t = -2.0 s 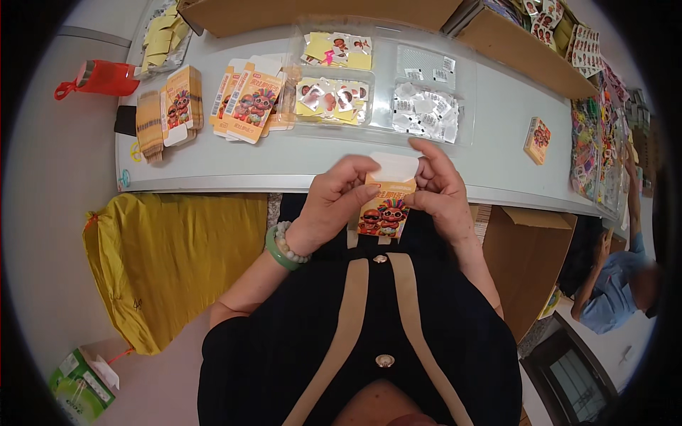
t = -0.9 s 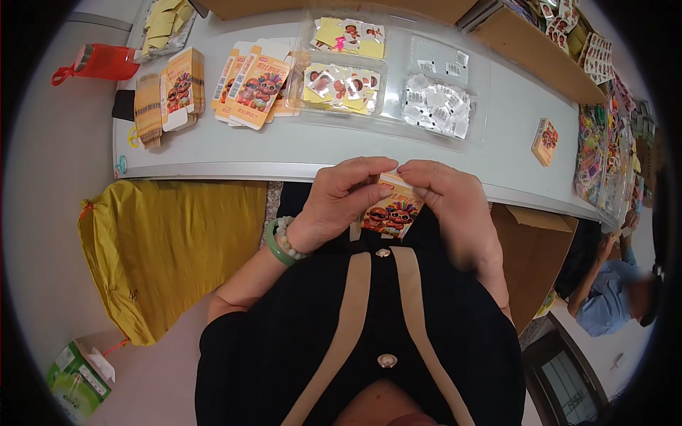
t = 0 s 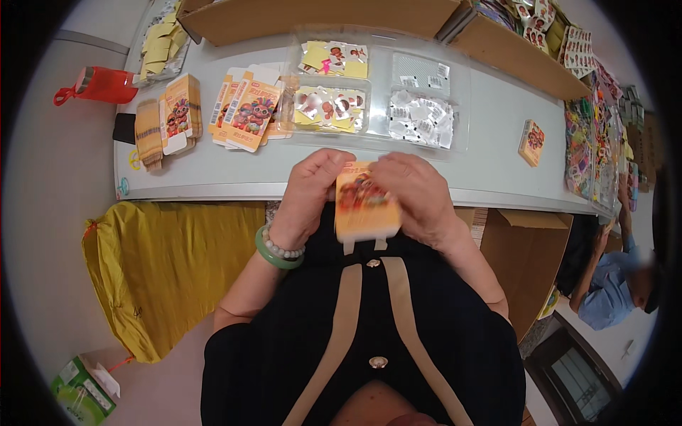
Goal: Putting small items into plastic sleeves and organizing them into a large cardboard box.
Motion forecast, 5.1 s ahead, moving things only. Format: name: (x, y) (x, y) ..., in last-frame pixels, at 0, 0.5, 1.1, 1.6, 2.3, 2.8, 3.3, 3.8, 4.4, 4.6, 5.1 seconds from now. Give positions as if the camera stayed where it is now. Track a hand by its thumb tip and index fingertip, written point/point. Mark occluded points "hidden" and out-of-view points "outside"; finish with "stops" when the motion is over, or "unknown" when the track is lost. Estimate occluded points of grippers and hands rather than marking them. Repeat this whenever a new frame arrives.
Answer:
orange cartoon-printed carton: (365, 200) (338, 178) (351, 216) (292, 153) (342, 101) (366, 131) (350, 151) (364, 149) (360, 153) stops
purple card packet: hidden hidden hidden hidden (503, 9) (381, 106) (350, 134) (366, 133) (363, 137) (360, 137) (361, 143)
small white sachet: hidden hidden hidden hidden hidden hidden hidden hidden hidden (424, 112) (410, 112)
left hand: (339, 158)/(350, 157) (346, 195)/(352, 157) (352, 246)/(375, 195) (296, 162)/(309, 119) (363, 123)/(359, 91) (378, 152)/(380, 121) (358, 163)/(364, 140) (363, 155)/(370, 134) (361, 159)/(368, 138) (359, 159)/(367, 137) (361, 164)/(368, 142)
right hand: (387, 191)/(377, 169) (367, 180)/(366, 162) (359, 103)/(357, 99) (455, 4)/outside (524, 17)/(523, 12) (424, 104)/(415, 83) (440, 113)/(437, 97) (436, 110)/(433, 101) (416, 120)/(418, 116) (424, 117)/(427, 109) (410, 110)/(407, 107)

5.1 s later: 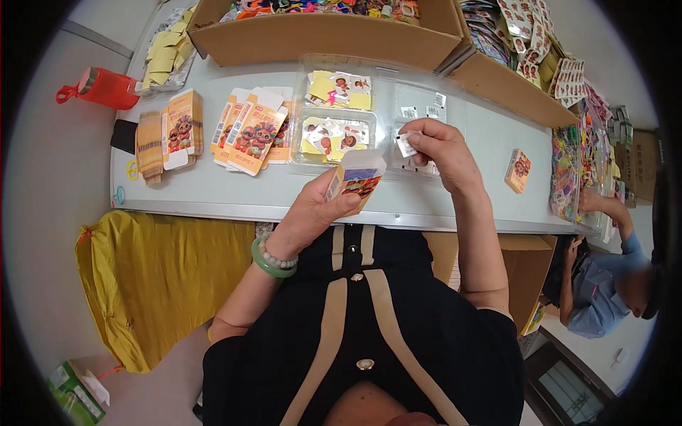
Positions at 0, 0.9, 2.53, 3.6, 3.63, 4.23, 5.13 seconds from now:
orange cartoon-printed carton: (355, 186) (322, 200) (328, 126) (316, 120) (316, 121) (323, 118) (336, 156)
purple card packet: (360, 175) (321, 194) (324, 116) (314, 111) (314, 112) (321, 110) hidden
pink looped trinket: hidden hidden hidden hidden hidden (353, 15) (354, 109)
left hand: (360, 195)/(366, 172) (325, 216)/(331, 190) (324, 134)/(331, 109) (316, 129)/(322, 106) (316, 130)/(321, 107) (322, 127)/(327, 107) (345, 170)/(348, 143)
right hand: (406, 143)/(403, 139) (353, 137)/(344, 127) (388, 37)/(385, 37) (362, 18)/(359, 16) (367, 16)/(364, 15) (362, 21)/(365, 19) (346, 143)/(332, 129)

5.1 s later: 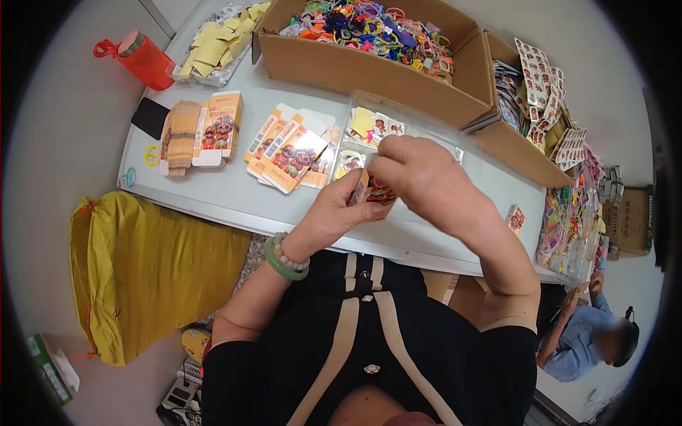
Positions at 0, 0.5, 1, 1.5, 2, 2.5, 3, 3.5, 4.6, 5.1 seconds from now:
orange cartoon-printed carton: (375, 193) (375, 246) (386, 258) (379, 263) (377, 261) (378, 265) (375, 270) (369, 267) (366, 271) (369, 259)
pink looped trinket: (393, 153) (381, 234) (391, 250) (388, 257) hidden hidden hidden hidden hidden hidden
left hand: (383, 207)/(386, 183) (377, 253)/(389, 228) (380, 272)/(391, 250) (382, 279)/(387, 263) (378, 277)/(387, 260) (375, 274)/(385, 250) (368, 259)/(379, 252) (363, 245)/(374, 244) (354, 260)/(364, 248) (368, 246)/(374, 232)
right hand: (391, 184)/(382, 169) (394, 241)/(383, 219) (419, 252)/(407, 236) (406, 257)/(399, 246) (401, 269)/(388, 256) (406, 248)/(389, 245) (391, 255)/(380, 247) (386, 264)/(381, 251) (383, 264)/(376, 252) (375, 259)/(382, 231)

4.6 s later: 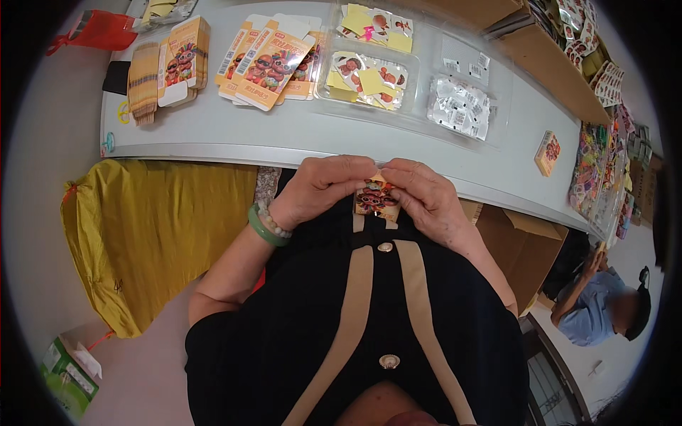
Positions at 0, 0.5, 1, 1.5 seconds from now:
orange cartoon-printed carton: (376, 198) (379, 183) (547, 157) (541, 142)
left hand: (361, 185)/(373, 169) (377, 167)/(384, 149) (403, 170)/(409, 162) (394, 170)/(400, 164)
right hand: (397, 190)/(387, 174) (387, 183)/(395, 148) (555, 152)/(560, 149) (537, 145)/(561, 141)

